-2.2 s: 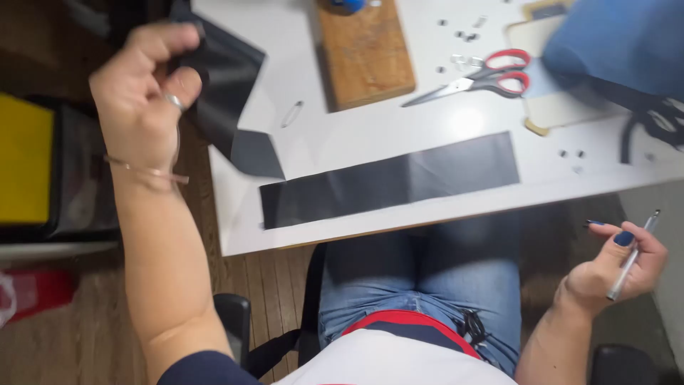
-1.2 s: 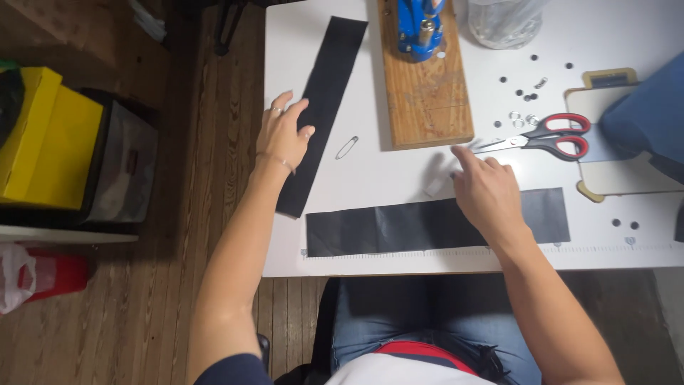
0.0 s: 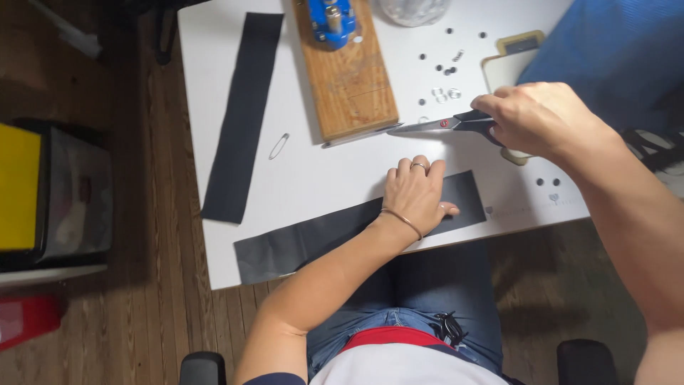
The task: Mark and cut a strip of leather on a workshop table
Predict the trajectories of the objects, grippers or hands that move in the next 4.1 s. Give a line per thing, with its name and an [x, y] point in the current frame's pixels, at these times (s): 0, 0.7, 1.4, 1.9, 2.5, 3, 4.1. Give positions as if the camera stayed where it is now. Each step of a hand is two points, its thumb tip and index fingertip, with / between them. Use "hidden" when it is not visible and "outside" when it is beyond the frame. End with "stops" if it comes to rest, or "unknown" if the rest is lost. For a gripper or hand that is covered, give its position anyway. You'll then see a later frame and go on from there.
creased black leather strip: [361, 225] [365, 218] [359, 219] [360, 218] [358, 215] [357, 224] [342, 216]
red and black scissors: [451, 123] [536, 257] [467, 251] [466, 249] [464, 246] [464, 232] [589, 239]
left hand: [455, 209]/[433, 177] [449, 182]/[415, 169] [441, 185]/[411, 178] [440, 186]/[412, 178] [442, 184]/[411, 175] [447, 192]/[418, 187] [451, 210]/[449, 193]
right hand: [507, 120]/[495, 116] [533, 307]/[539, 257] [467, 286]/[466, 247] [465, 282]/[464, 245] [460, 282]/[464, 244] [460, 266]/[465, 227] [569, 271]/[595, 234]

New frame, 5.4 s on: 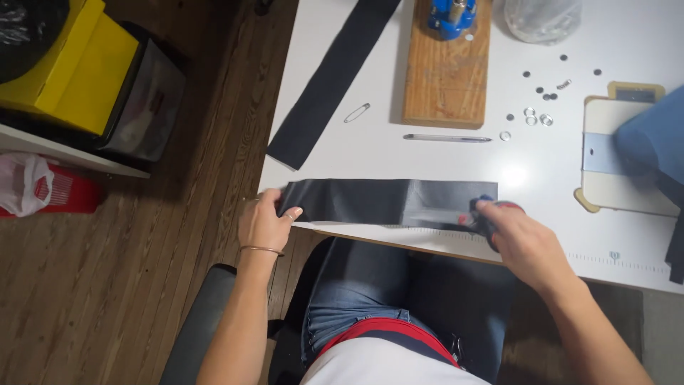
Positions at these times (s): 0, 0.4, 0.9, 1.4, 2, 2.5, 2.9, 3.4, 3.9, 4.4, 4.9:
creased black leather strip: [385, 201] [428, 131] [426, 123] [426, 134] [429, 167] [425, 167] [425, 170] [425, 171] [425, 173] [428, 184] [431, 184]
red and black scissors: [470, 220] [438, 255] [513, 241] [538, 296] [498, 342] [475, 324] [473, 317] [472, 319] [474, 326] [475, 313] [475, 316]
left hand: [297, 211]/[280, 199] [392, 44]/outside [370, 109]/[381, 99] [400, 229]/[422, 261] [448, 258]/[460, 270] [441, 262]/[444, 270] [439, 263]/[452, 268] [439, 267]/[453, 272] [440, 256]/[443, 258] [443, 270]/[450, 269] [446, 271]/[453, 272]
right hand: [505, 235]/[483, 206] [468, 285]/[457, 247] [502, 288]/[517, 242] [514, 349]/[534, 300] outside/[498, 343] [478, 372]/[478, 325] [474, 367]/[477, 320] [470, 365]/[474, 323] [471, 371]/[478, 330] [471, 357]/[476, 313] [473, 360]/[478, 319]

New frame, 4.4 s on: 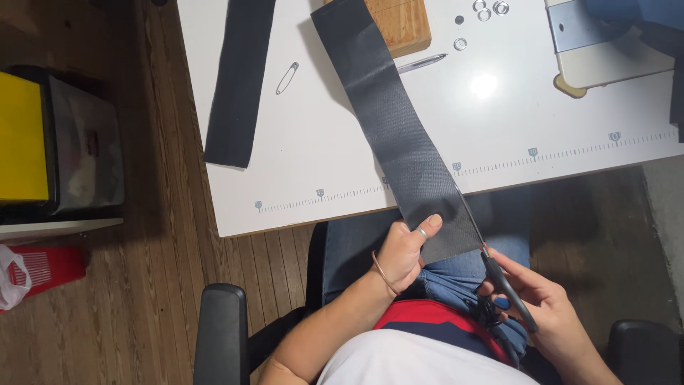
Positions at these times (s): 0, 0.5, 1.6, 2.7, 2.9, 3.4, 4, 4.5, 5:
creased black leather strip: [393, 130] [397, 130] [411, 153] [412, 180] [411, 181] [411, 181] [413, 181] [422, 197] [420, 197]
left hand: [439, 219]/[446, 214] [441, 219]/[449, 217] [445, 222]/[454, 212] [436, 213]/[439, 199] [435, 213]/[437, 197] [434, 213]/[437, 201] [437, 216]/[445, 208] [441, 231]/[450, 223] [437, 228]/[446, 220]

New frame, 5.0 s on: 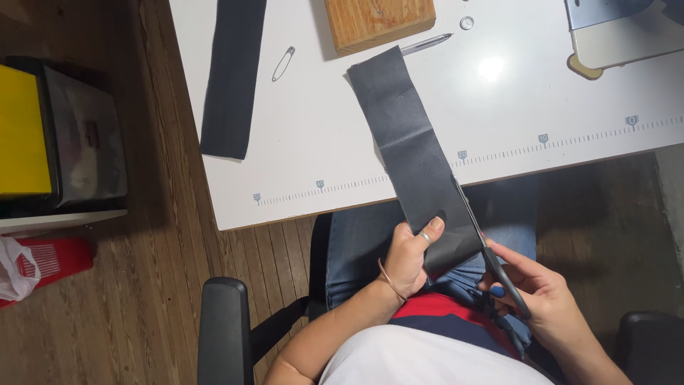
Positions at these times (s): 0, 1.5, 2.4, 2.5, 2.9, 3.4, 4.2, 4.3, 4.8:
creased black leather strip: [423, 187] [428, 200] [431, 199] [431, 199] [442, 217] [443, 218] [418, 212] [409, 207] [430, 165]
red and black scissors: [483, 244] [475, 240] [477, 242] [476, 241] [481, 232] [483, 234] [518, 73] [516, 72] [511, 64]
thin black leather offcut: hidden hidden hidden hidden hidden hidden [463, 192] [452, 197] [500, 129]
left hand: [441, 220]/[450, 212] [446, 233]/[470, 227] [447, 234]/[472, 225] [448, 234]/[471, 226] [455, 253]/[467, 236] [457, 254]/[468, 234] [429, 222]/[463, 214] [417, 211]/[455, 198] [408, 165]/[439, 135]
right hand: [492, 290]/[486, 244] [479, 288]/[475, 242] [480, 284]/[477, 241] [479, 282]/[476, 239] [478, 272]/[479, 231] [479, 275]/[479, 231] [575, 100]/[554, 88] [547, 114]/[526, 103] [553, 119]/[532, 131]

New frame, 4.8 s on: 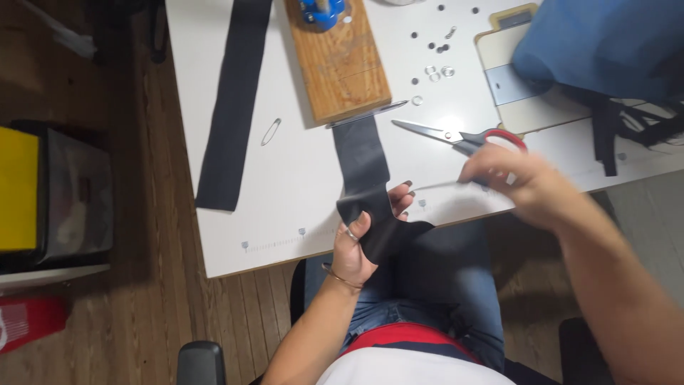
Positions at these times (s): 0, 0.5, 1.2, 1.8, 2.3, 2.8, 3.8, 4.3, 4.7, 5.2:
matte black leather strip: [235, 98] [235, 98] [235, 98] [211, 97] [54, 129] [293, 147] [350, 192] [346, 192] [314, 185] [290, 168]
creased black leather strip: [369, 214] [363, 182] [299, 205] [296, 222] stops
thin black leather offcut: [440, 184] hidden hidden hidden hidden hidden hidden hidden [527, 133] [527, 133]
left hand: [368, 214]/[394, 189] [357, 189]/[377, 163] [224, 215]/[201, 193] [160, 180]/[151, 177] outside [73, 129]/[51, 131] [229, 209]/[223, 218] [229, 204]/[223, 222] [217, 178]/[200, 159] [230, 123]/[211, 104]
right hand: [478, 176]/[464, 184] [605, 118]/[587, 104] [448, 191]/[436, 168] [443, 162]/[437, 134] [470, 123]/[470, 99] [418, 275]/[374, 227] [459, 168]/[471, 125] [458, 168]/[469, 128] [416, 207]/[425, 162] [420, 202]/[415, 173]

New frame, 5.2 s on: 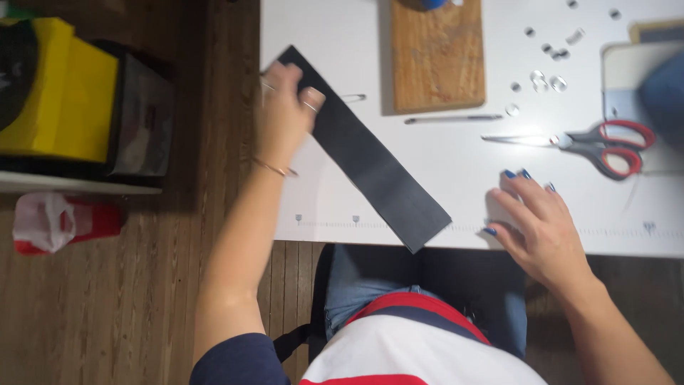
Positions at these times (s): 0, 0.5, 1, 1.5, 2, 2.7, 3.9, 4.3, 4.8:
matte black leather strip: [358, 153] [301, 111] [301, 106] [301, 106] [301, 106] [301, 106] [298, 113] [298, 113] [428, 192]
clear ballpoint pen: [453, 119] [453, 119] [453, 119] [453, 119] [453, 119] [598, 64] [584, 46] stops
metal safety pin: [353, 97] [353, 97] [389, 102] hidden hidden hidden [529, 40] stops
left hand: [311, 96]/[296, 73] [298, 94]/[306, 60] [385, 95]/[382, 95] [513, 55]/[527, 52] [538, 45]/[531, 48] [589, 74]/[593, 57] [296, 124]/[274, 101] [284, 117]/[268, 79] [424, 214]/[423, 165]
right hand: [492, 225]/[496, 194] [490, 226]/[489, 195] [481, 214]/[486, 183] [492, 221]/[495, 188] [499, 221]/[501, 195] [491, 213]/[495, 189] [489, 205]/[482, 186] [487, 205]/[481, 185] [460, 216]/[449, 194]

